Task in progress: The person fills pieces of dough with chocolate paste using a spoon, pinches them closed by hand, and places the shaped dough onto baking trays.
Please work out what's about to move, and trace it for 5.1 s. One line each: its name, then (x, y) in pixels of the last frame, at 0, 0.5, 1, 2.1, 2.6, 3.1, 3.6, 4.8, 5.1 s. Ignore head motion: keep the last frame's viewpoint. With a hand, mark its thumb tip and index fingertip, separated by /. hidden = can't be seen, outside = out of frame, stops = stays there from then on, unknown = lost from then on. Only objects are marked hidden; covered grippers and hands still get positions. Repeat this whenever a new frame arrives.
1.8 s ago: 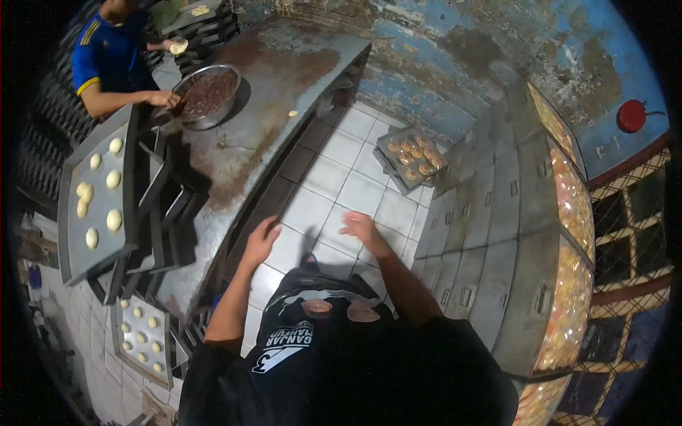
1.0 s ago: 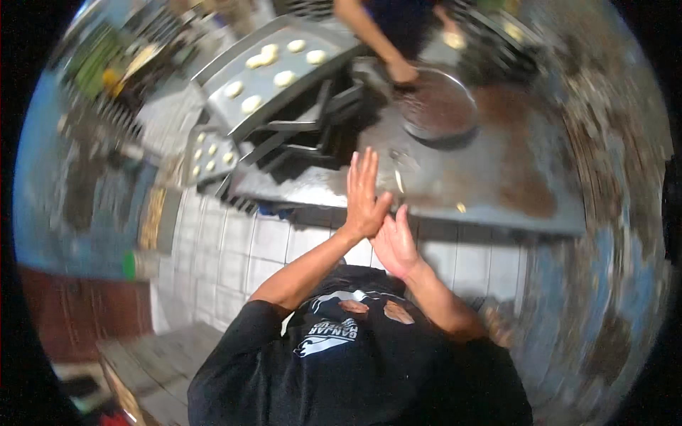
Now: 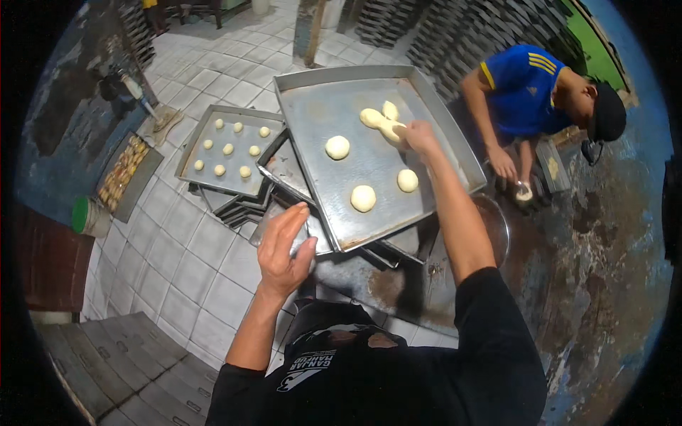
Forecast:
metal spoon: (430, 281) (430, 281) (430, 281) (461, 259) (459, 264) (466, 264) (462, 259) (454, 273) (454, 273)
pale dough ball: (393, 131) (469, 256) (462, 322) (444, 256) (453, 252) (413, 275) (434, 257) (453, 312) (456, 318)
left hand: (317, 236)/(310, 212) (459, 241)/(463, 240) (457, 304)/(451, 301) (449, 266)/(450, 250) (454, 258)/(452, 244) (420, 284)/(421, 271) (441, 265)/(438, 252) (461, 317)/(458, 299) (470, 324)/(464, 312)
right hand: (402, 130)/(410, 139) (477, 261)/(485, 255) (473, 323)/(473, 311) (468, 262)/(465, 265) (462, 279)/(463, 271) (476, 269)/(472, 267) (472, 266)/(467, 267) (467, 319)/(472, 303) (468, 321)/(476, 311)

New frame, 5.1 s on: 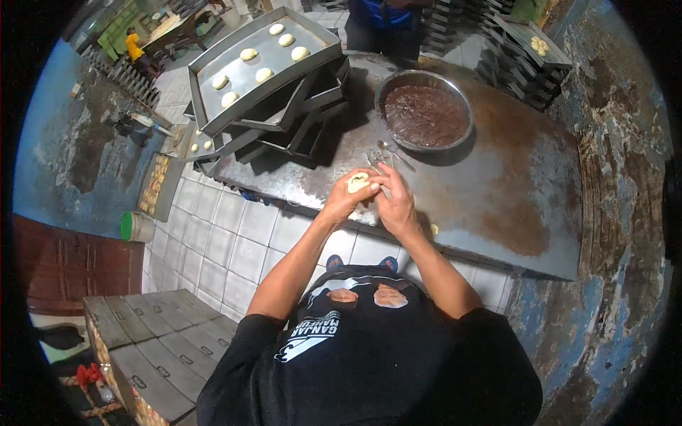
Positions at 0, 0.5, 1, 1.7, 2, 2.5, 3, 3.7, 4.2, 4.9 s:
metal spoon: (393, 153) (393, 153) (393, 153) (393, 153) (393, 153) (393, 153) (393, 153) (393, 153) (395, 158) (392, 126)
pale dough ball: (358, 182) (307, 194) (295, 178) (210, 132) (208, 56) (217, 65) stops
pale dough ball: (248, 54) (248, 54) (248, 54) (248, 54) (248, 54) (248, 54) (231, 78) (366, 195) (354, 159) (361, 116)
left hand: (378, 186)/(376, 176) (330, 195)/(335, 181) (303, 164)/(323, 158) (206, 121)/(212, 109) (185, 140)/(184, 133) (185, 159)/(186, 152) (200, 107)/(201, 96) (355, 198)/(359, 194) (361, 174)/(361, 155) (371, 123)/(367, 112)
right hand: (378, 184)/(381, 167) (321, 192)/(319, 170) (310, 168)/(318, 138) (214, 118)/(211, 130) (208, 61)/(214, 52) (212, 63)/(216, 64) (235, 80)/(242, 72) (367, 201)/(371, 195) (395, 171)/(398, 168) (399, 125)/(399, 127)

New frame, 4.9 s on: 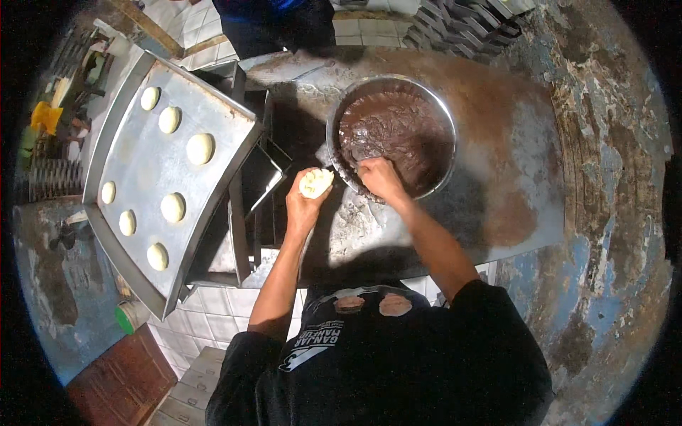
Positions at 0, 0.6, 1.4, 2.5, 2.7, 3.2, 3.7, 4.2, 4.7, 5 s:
metal spoon: (354, 168) (357, 224) (370, 237) stops
metal baking tray: (165, 181) (165, 181) (165, 181) (165, 181) (165, 181) (165, 181) (165, 181) (165, 181) (149, 200) (120, 261)
pale dough ball: (109, 192) (109, 192) (109, 192) (109, 192) (109, 192) (109, 192) (109, 192) (109, 192) (101, 209) (88, 276)
pale dough ball: (315, 183) (336, 205) (364, 294) (249, 342) (190, 341) (105, 255) (173, 135) (152, 164) (131, 198) (112, 255)
left hand: (331, 188)/(320, 171) (336, 211)/(327, 200) (382, 298)/(372, 276) (232, 356)/(234, 327) (183, 359)/(159, 323) (153, 320)/(145, 306) (153, 313)/(145, 300) (168, 300)/(171, 282) (153, 295)/(157, 287) (151, 346)/(151, 339)
right hand: (363, 167)/(362, 165) (381, 245)/(375, 235) (387, 294)/(386, 279) (237, 353)/(230, 340) (177, 354)/(175, 344) (88, 288)/(89, 265) (153, 157)/(152, 130) (142, 153)/(151, 121) (190, 369)/(170, 351) (207, 347)/(202, 333)

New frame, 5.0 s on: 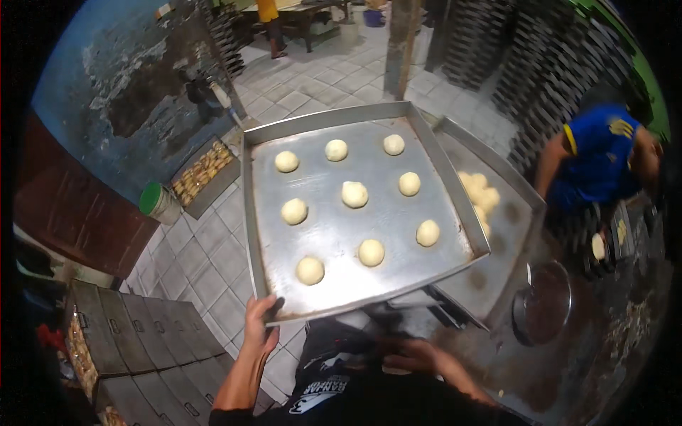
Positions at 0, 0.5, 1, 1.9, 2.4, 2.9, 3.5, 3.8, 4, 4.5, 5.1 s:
metal spoon: (498, 353) (498, 353) (498, 353) (498, 353) (498, 353) (498, 353) (504, 339) (515, 318) (518, 315) (502, 345) (496, 356)
metal baking tray: (357, 208) (239, 181) (292, 176) (312, 177) (320, 220) stops
pale dough ball: (287, 161) (194, 159) (253, 163) (281, 163) stops
pale dough ball: (355, 194) (233, 173) (291, 170) (313, 173) stops
pale dough ball: hidden (463, 234) (463, 234) (470, 243) (439, 350) (471, 387) (494, 334) (505, 318) (504, 311) (493, 315) (511, 379)
left hand: (269, 298)/(270, 291) (188, 251)/(189, 250) (261, 231)/(262, 229) (284, 206)/(279, 199) (446, 340)/(450, 343) (461, 376)/(463, 373) (494, 349)/(502, 332) (508, 327)/(512, 308) (507, 319)/(511, 303) (495, 326)/(497, 316) (519, 386)/(516, 380)
right hand: (384, 360)/(373, 343) (284, 276)/(292, 273) (297, 265)/(308, 263) (480, 246)/(480, 263) (440, 363)/(454, 357) (471, 391)/(476, 385) (504, 354)/(504, 352) (522, 326)/(521, 325) (528, 330)/(523, 326) (504, 364)/(507, 358) (516, 389)/(527, 379)

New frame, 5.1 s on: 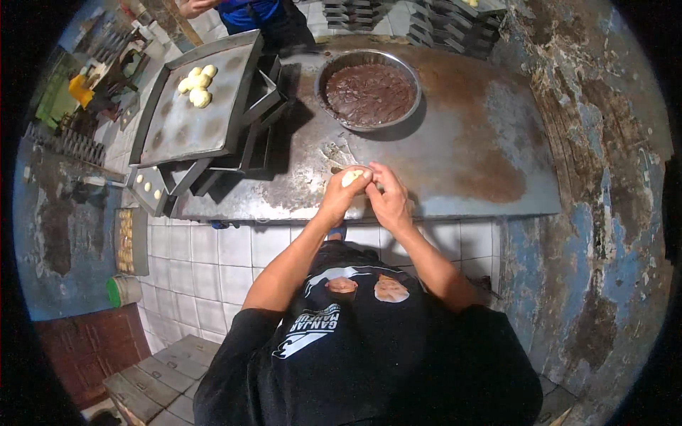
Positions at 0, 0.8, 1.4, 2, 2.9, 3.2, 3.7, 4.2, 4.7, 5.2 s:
metal spoon: (347, 152) (347, 152) (347, 152) (347, 152) (347, 152) (348, 171) (350, 109) (337, 113) (346, 146) (344, 160)
pale dough ball: (353, 177) (248, 203) (186, 164) (155, 142) stops
pale dough ball: (201, 99) (201, 99) (201, 99) (204, 102) (320, 226) (315, 219) (301, 134) (317, 114) (327, 150) (348, 190)
left hand: (369, 177)/(367, 174) (221, 192)/(244, 171) (153, 241)/(153, 233) (150, 201)/(151, 190) (319, 233)/(321, 225) (329, 228)/(323, 203) (317, 143)/(311, 129) (330, 122)/(319, 109) (335, 165)/(331, 142) (361, 187)/(363, 180)
right hand: (372, 183)/(376, 164) (234, 197)/(236, 194) (162, 148)/(161, 135) (215, 95)/(224, 92) (318, 231)/(318, 222) (361, 178)/(362, 171) (361, 117)/(362, 120) (350, 127)/(348, 130) (353, 159)/(357, 148) (363, 189)/(365, 173)

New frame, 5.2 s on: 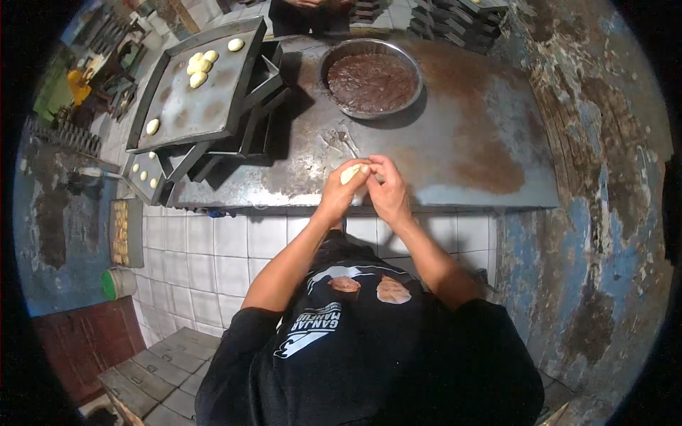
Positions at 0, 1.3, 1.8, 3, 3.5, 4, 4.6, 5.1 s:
metal spoon: (347, 144) (347, 144) (347, 144) (347, 144) (347, 144) (355, 141) (340, 89) (336, 122)
pale dough ball: (352, 174) (202, 164) hidden (211, 108) stops
pale dough ball: (197, 80) (197, 80) (197, 80) (207, 152) (323, 193) (310, 175) (308, 115) (323, 125)
left hand: (365, 171)/(366, 165) (181, 146)/(191, 130) (148, 178)/(150, 166) (166, 156)/(176, 147) (307, 183)/(314, 183) (323, 181)/(313, 158) (318, 110)/(310, 98) (317, 124)/(316, 113)
right hand: (367, 174)/(369, 158) (188, 142)/(193, 153) (216, 112)/(221, 93) (183, 147)/(190, 136) (320, 191)/(319, 182) (352, 163)/(352, 162) (354, 107)/(352, 107) (354, 149)/(355, 145)

